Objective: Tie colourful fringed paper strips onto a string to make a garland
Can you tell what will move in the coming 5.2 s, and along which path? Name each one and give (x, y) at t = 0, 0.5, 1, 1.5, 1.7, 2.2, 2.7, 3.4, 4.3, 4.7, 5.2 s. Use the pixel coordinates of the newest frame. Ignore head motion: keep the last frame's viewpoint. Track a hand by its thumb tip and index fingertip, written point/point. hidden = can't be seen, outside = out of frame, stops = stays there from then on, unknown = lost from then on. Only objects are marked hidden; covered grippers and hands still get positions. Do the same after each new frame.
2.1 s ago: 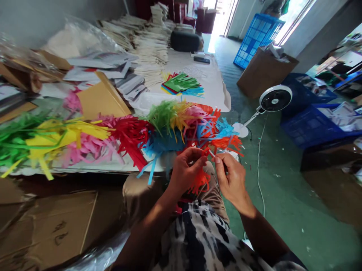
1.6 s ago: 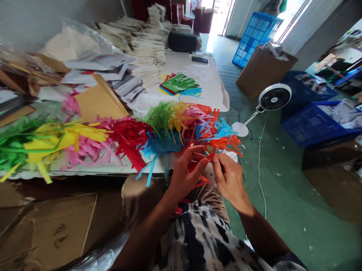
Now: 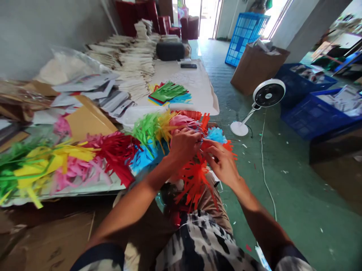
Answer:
thin white string: (203, 153) (205, 149) (196, 155) (193, 154) (193, 152) (191, 153) (193, 155) (193, 157) (204, 152) (195, 150) (188, 151)
orange paper tassel: (193, 181) (186, 185) (180, 189) (180, 188) (181, 186) (187, 187) (190, 189) (193, 196) (185, 194) (174, 183) (179, 180)
blue paper tassel: (214, 136) (191, 161) (181, 175) (177, 175) (172, 166) (175, 169) (180, 173) (184, 182) (179, 175) (170, 170) (163, 171)
left hand: (200, 142)/(200, 142) (200, 140)/(200, 135) (191, 145)/(190, 145) (192, 150)/(189, 148) (187, 147)/(183, 145) (192, 156)/(187, 150) (191, 155)/(190, 155) (190, 151)/(191, 151) (197, 171)/(202, 173) (174, 148)/(171, 154) (165, 134)/(171, 132)
right hand: (205, 154)/(201, 155) (202, 151)/(205, 156) (193, 158)/(198, 162) (189, 158)/(192, 160) (192, 156)/(195, 162) (190, 155)/(192, 162) (192, 157)/(194, 161) (192, 160)/(195, 156) (203, 152)/(203, 156) (194, 152)/(196, 158) (189, 154)/(189, 156)

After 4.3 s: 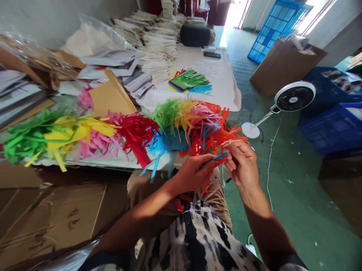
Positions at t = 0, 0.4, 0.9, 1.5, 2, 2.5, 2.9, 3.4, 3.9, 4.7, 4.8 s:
thin white string: (228, 145) (216, 142) (206, 143) (205, 143) (221, 138) (211, 136) (210, 136) (209, 135) (212, 133) (216, 139) (218, 139)
orange paper tassel: (204, 183) (191, 171) (193, 169) (192, 172) (206, 175) (207, 173) (206, 173) (206, 173) (207, 174) stops
blue paper tassel: (204, 163) (192, 158) (182, 159) (179, 159) (187, 157) (188, 163) (187, 166) (187, 169) (188, 168) (189, 172) (190, 172)
red paper tassel: (198, 141) (198, 141) (198, 141) (196, 126) (196, 131) (201, 144) (197, 148) (198, 150) (198, 148) (204, 148) (203, 147)
left hand: (218, 163)/(221, 166) (194, 137)/(189, 142) (184, 122)/(190, 121) (196, 109)/(197, 107) (204, 103)/(209, 106) (217, 128)/(215, 124) (212, 127)/(211, 125) (209, 132)/(205, 130) (213, 135)/(208, 131) (211, 146)/(219, 132) (214, 147)/(219, 133)
right hand: (228, 145)/(226, 149) (216, 144)/(215, 151) (207, 145)/(205, 148) (208, 147)/(205, 149) (220, 142)/(218, 143) (211, 138)/(207, 140) (210, 139)/(208, 143) (206, 141)/(203, 143) (212, 136)/(212, 143) (216, 142)/(212, 143) (218, 142)/(214, 142)

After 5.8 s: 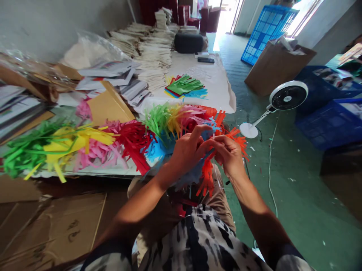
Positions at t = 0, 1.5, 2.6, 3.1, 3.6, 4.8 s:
red paper tassel: (199, 157) (182, 162) (183, 172) (182, 176) stops
pink paper tassel: (191, 115) (187, 114) (195, 152) (194, 152) (195, 154) (194, 158)
left hand: (213, 142)/(212, 132) (183, 104)/(181, 105) (212, 142)/(206, 141) (206, 139)/(201, 139) (201, 132)/(198, 133) (207, 138)/(204, 140)

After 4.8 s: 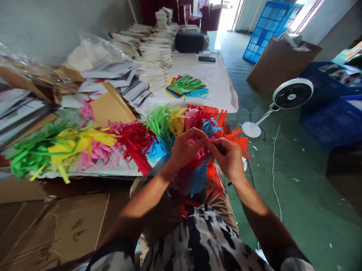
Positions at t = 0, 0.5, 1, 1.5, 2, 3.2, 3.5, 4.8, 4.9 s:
thin white string: (210, 142) (209, 140) (222, 136) (234, 132) (222, 131) (215, 129) (213, 132) (210, 134) (209, 134)
orange paper tassel: (213, 178) (214, 179) (214, 176) (217, 173) (218, 173) (219, 175) (218, 176) (221, 182) (220, 182)
blue paper tassel: (197, 180) (201, 179) (201, 176) (211, 175) (209, 175) (208, 174) (207, 174) (212, 174) (212, 174)
red paper tassel: (183, 180) (186, 185) (186, 185) (196, 183) (195, 182) (194, 176) (194, 176) (198, 178) (198, 178)
pink paper tassel: (195, 160) (191, 169) (188, 167) (193, 165) (190, 164) (187, 162) (187, 163) (187, 170) (187, 170)
yellow paper tassel: (178, 119) (178, 119) (178, 119) (178, 119) (178, 120) (198, 141) (196, 144) (195, 151) (195, 151)
left hand: (208, 139)/(206, 141) (207, 136)/(206, 137) (213, 154)/(206, 153) (191, 150)/(176, 160) (186, 130)/(185, 131) (211, 132)/(209, 132) (211, 135)/(209, 134) (208, 136)/(205, 135) (207, 137)/(203, 135)
right hand: (207, 144)/(207, 148) (207, 145)/(209, 141) (221, 138)/(221, 141) (231, 133)/(233, 136) (220, 134)/(219, 137) (211, 132)/(212, 130) (211, 133)/(209, 133) (208, 136)/(207, 137) (208, 135)/(206, 137)

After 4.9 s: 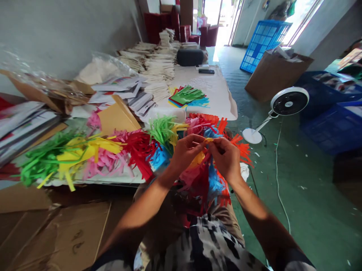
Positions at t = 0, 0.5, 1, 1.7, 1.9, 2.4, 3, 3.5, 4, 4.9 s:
thin white string: (211, 142) (207, 144) (206, 142) (223, 136) (221, 136) (218, 137) (217, 138) (220, 137) (216, 138) (215, 142)
orange paper tassel: (223, 188) (222, 185) (221, 183) (222, 182) (221, 181) (222, 181) (223, 182) stops
yellow paper tassel: (198, 157) (196, 156) (194, 153) (193, 164) (183, 161) (183, 162) (183, 162) (194, 163) (193, 167) (193, 168)
light green paper tassel: (162, 129) (162, 129) (162, 129) (162, 129) (162, 129) (164, 128) (157, 128) (202, 150) (198, 152) (195, 156)
left hand: (210, 144)/(205, 143) (206, 141)/(202, 139) (209, 148)/(204, 146) (195, 160)/(193, 163) (165, 148)/(170, 149) (165, 137)/(166, 137) (165, 113)/(160, 99) (218, 144)/(214, 143) (210, 141)/(209, 140) (212, 142)/(208, 141)
right hand: (210, 143)/(208, 144) (205, 148)/(211, 133) (207, 145)/(207, 142) (223, 137)/(223, 142) (220, 137)/(220, 141) (219, 138)/(219, 143) (218, 139)/(218, 145) (218, 139)/(217, 139) (215, 141)/(213, 143) (215, 142)/(220, 134)

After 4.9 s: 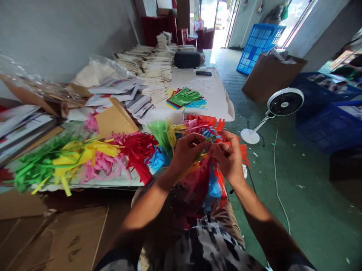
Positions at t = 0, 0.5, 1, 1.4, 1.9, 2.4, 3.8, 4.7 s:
thin white string: (213, 143) (211, 143) (212, 147) (220, 153) (232, 165) (216, 171) (222, 139) (226, 141)
orange paper tassel: (222, 185) (221, 181) (229, 184) (214, 190) (213, 191) (211, 198) (215, 184) (217, 184)
blue paper tassel: (214, 187) (214, 189) (221, 186) (198, 197) (191, 196) (190, 194) (200, 194) (201, 193)
red paper tassel: (201, 190) (201, 190) (207, 187) (186, 194) hidden hidden (191, 187) (194, 184)
pink paper tassel: (192, 181) (193, 179) (198, 180) (186, 187) hidden hidden (183, 180) (185, 180)
yellow paper tassel: (191, 169) hidden hidden hidden hidden hidden (208, 158) (212, 160)
light green paper tassel: (193, 157) (188, 165) (185, 175) (188, 170) (180, 160) (191, 174) (179, 175) (181, 175)
orange paper tassel: (242, 151) (242, 151) (242, 151) (242, 151) (242, 151) (242, 151) (213, 139) (215, 147)
left hand: (210, 143)/(206, 143) (212, 150)/(211, 151) (212, 158)/(213, 142) (224, 169)/(214, 168) (219, 177)/(210, 173) (222, 158)/(223, 154) (212, 129)/(215, 116) (226, 145)/(220, 144)
right hand: (213, 144)/(217, 135) (212, 145)/(210, 146) (214, 142)/(214, 144) (223, 141)/(220, 143) (235, 152)/(233, 155) (219, 173)/(214, 171) (222, 139)/(220, 139) (223, 143)/(220, 142)

